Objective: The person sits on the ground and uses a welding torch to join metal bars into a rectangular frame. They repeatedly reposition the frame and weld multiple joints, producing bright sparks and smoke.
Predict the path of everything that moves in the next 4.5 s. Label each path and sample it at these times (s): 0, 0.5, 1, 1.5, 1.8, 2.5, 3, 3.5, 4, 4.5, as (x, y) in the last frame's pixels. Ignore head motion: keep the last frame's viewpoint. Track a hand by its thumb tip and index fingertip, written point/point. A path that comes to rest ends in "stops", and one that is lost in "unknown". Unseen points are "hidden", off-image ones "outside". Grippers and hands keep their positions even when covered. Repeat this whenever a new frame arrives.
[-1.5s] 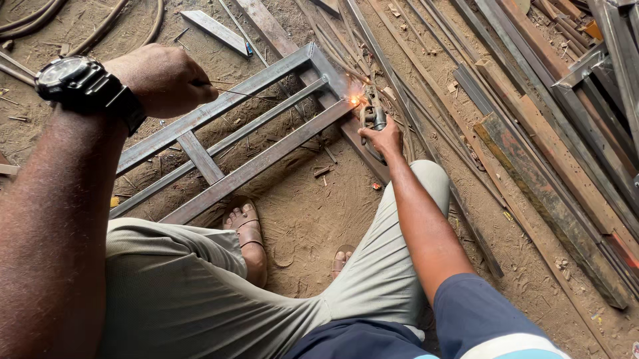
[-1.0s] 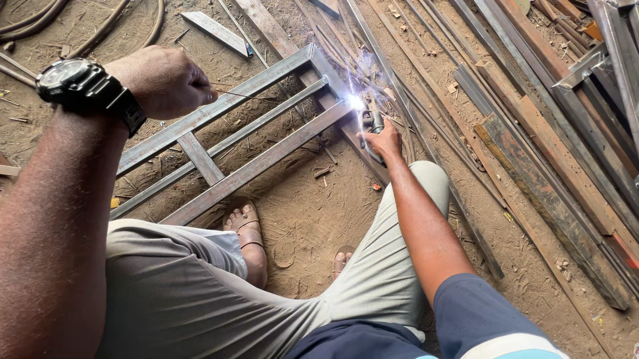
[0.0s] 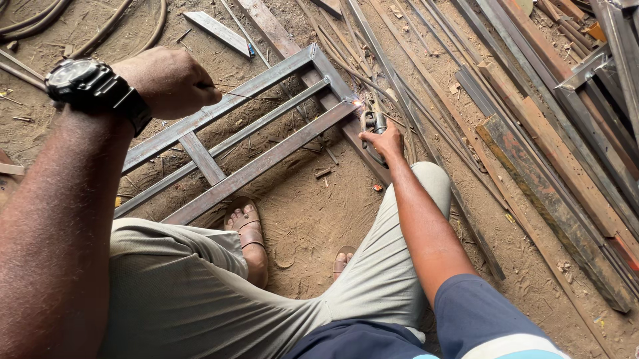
welding electrode holder: (376, 118) (376, 118) (377, 117) (376, 117) (378, 117) (424, 68) (270, 138) (227, 133) (240, 148) (237, 147)
thin welding rod: (242, 96) (241, 95) (244, 95) (243, 95) (242, 95) (201, 100) (169, 104) hidden hidden hidden
left hand: (218, 95)/(209, 90) (215, 95)/(213, 91) (218, 94)/(212, 89) (213, 95)/(213, 91) (215, 96)/(214, 90) (160, 106)/(164, 99) (141, 105)/(135, 92) (52, 179)/(49, 182) outside (17, 175)/(11, 183)
right hand: (359, 134)/(378, 124) (360, 134)/(378, 125) (361, 134)/(377, 124) (359, 135)/(381, 120) (363, 133)/(379, 125) (395, 111)/(441, 75) (292, 170)/(288, 129) (238, 157)/(241, 122) (251, 174)/(252, 146) (251, 173)/(249, 143)

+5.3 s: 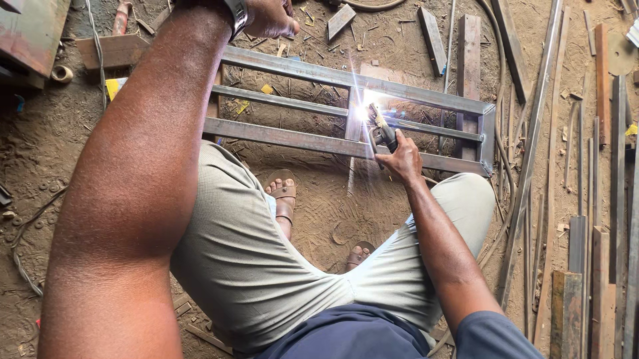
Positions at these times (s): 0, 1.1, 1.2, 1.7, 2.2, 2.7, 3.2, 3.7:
left hand: (290, 27)/(278, 28) (290, 31)/(281, 22) (289, 32)/(281, 19) (286, 29)/(272, 29) (282, 27)/(262, 40) (285, 28)/(270, 31) (284, 27)/(269, 36) (283, 31)/(272, 22)
right hand: (374, 157)/(398, 128) (375, 155)/(387, 138) (375, 155)/(388, 138) (377, 153)/(394, 135) (376, 156)/(388, 140) stops

